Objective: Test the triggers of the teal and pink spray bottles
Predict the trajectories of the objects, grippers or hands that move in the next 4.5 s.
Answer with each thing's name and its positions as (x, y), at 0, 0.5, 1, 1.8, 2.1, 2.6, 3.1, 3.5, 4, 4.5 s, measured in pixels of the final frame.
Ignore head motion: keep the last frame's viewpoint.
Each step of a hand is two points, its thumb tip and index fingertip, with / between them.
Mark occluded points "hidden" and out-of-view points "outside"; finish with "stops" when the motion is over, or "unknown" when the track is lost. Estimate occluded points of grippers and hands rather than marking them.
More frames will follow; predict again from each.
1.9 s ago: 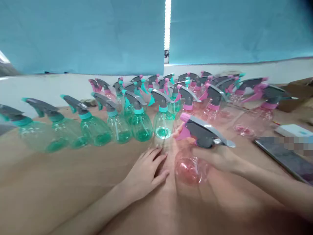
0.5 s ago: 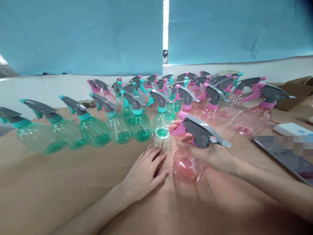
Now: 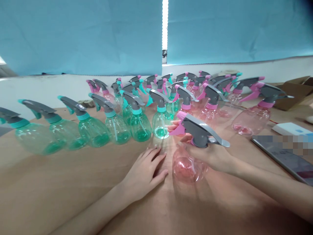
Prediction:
pink spray bottle: (192, 153) (193, 155) (194, 155) (191, 154) (193, 153) (191, 153) (241, 132) (233, 115) (230, 110) (231, 114)
left hand: (166, 171)/(166, 155) (166, 171)/(166, 155) (166, 170)/(166, 155) (165, 170)/(166, 155) (166, 169)/(166, 154) (167, 167)/(166, 154) (196, 171)/(197, 159) (222, 157)/(223, 147) (222, 152)/(224, 142) (227, 150)/(231, 144)
right hand: (185, 145)/(182, 142) (187, 148)/(185, 145) (190, 148)/(201, 149) (179, 145)/(169, 129) (175, 147)/(166, 126) (186, 166)/(188, 148) (241, 139)/(244, 129) (231, 120)/(235, 109) (231, 116)/(236, 105) (268, 104)/(270, 103)

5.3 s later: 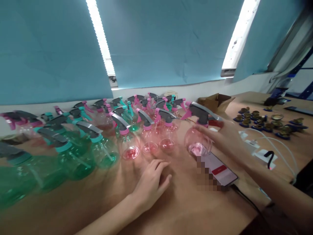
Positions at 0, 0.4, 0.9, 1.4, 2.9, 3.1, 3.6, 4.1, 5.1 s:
pink spray bottle: (199, 133) (142, 182) (91, 212) (101, 198) (94, 196) (93, 195) (97, 193) (99, 193) (103, 191)
left hand: (168, 176)/(171, 166) (144, 211)/(132, 172) outside/(90, 192) outside/(95, 199) (86, 219)/(97, 203) (86, 221)/(97, 204) (89, 220)/(99, 204) (90, 218)/(99, 201) (91, 218)/(99, 200)
right hand: (194, 125)/(195, 123) (129, 182)/(135, 172) (62, 231)/(63, 206) (76, 199)/(67, 200) (85, 188)/(57, 184) (84, 188)/(59, 176) (77, 191)/(65, 174) (85, 191)/(65, 177) (91, 187)/(82, 189)

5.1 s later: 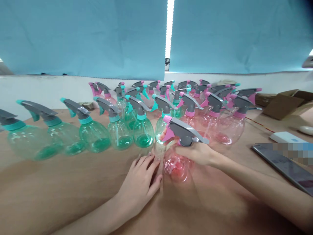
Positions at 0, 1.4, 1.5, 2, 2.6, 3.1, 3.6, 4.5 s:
right hand: (174, 149)/(169, 147) (172, 149)/(160, 135) (173, 148)/(162, 140) (173, 148)/(171, 147) (171, 152)/(163, 142) (175, 150)/(167, 145) (174, 149)/(169, 144) (169, 147)/(156, 128)

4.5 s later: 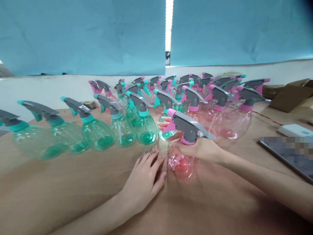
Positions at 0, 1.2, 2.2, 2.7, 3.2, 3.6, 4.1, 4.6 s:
right hand: (173, 143)/(159, 124) (172, 143)/(165, 138) (179, 145)/(175, 144) (180, 148)/(164, 135) (176, 147)/(160, 133) (175, 146)/(161, 136) (173, 146)/(166, 143) (174, 146)/(176, 146)

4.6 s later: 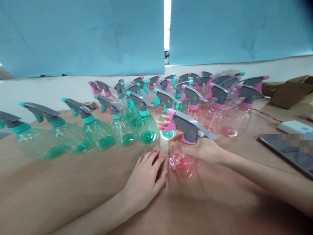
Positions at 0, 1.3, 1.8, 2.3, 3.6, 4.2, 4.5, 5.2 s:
pink spray bottle: (185, 151) (185, 149) (185, 149) (182, 148) (309, 101) (265, 107) (264, 105) (265, 112)
left hand: (164, 170)/(166, 161) (163, 168)/(167, 158) (164, 169)/(167, 159) (162, 169)/(167, 160) (238, 157)/(239, 147) (245, 155)/(245, 145) (245, 155)/(246, 145) (220, 163)/(225, 158)
right hand: (175, 144)/(177, 145) (178, 144)/(176, 141) (173, 146)/(166, 138) (167, 148)/(167, 117) (300, 111)/(298, 97) (260, 112)/(258, 99) (260, 113)/(260, 97) (229, 156)/(220, 150)

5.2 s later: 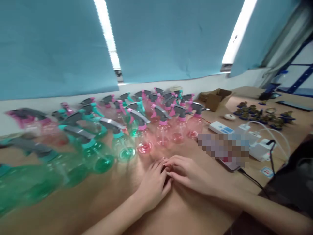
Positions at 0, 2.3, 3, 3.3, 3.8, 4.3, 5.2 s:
teal spray bottle: hidden outside (142, 207) (142, 199) (142, 189) (142, 190) (145, 186)
left hand: (170, 178)/(174, 172) outside (164, 229)/(143, 184) (146, 220)/(136, 183) (128, 204)/(129, 187) stops

